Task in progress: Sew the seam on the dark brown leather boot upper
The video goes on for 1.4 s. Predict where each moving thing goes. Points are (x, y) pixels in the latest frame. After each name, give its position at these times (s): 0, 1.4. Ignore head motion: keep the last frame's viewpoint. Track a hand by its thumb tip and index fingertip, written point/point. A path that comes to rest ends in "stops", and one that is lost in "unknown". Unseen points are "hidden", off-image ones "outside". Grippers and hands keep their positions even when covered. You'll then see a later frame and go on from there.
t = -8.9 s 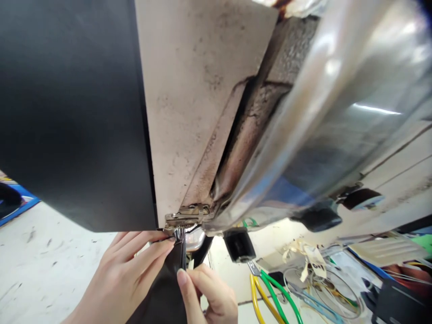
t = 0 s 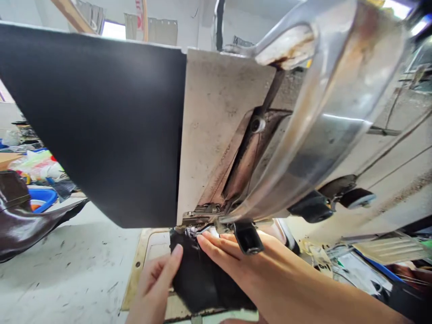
left hand: (182, 251)/(188, 271) (183, 232)/(177, 238)
right hand: (205, 313)/(196, 247) (224, 296)/(202, 238)

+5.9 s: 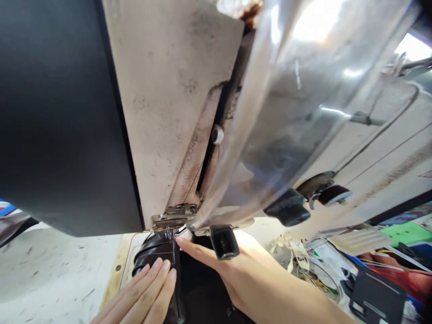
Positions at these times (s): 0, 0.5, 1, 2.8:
dark brown leather boot upper: (189, 283) (186, 283) (187, 288) (165, 280)
right hand: (234, 266)/(180, 239) (229, 259)/(178, 239) (224, 257)/(180, 238) (193, 267)/(178, 263)

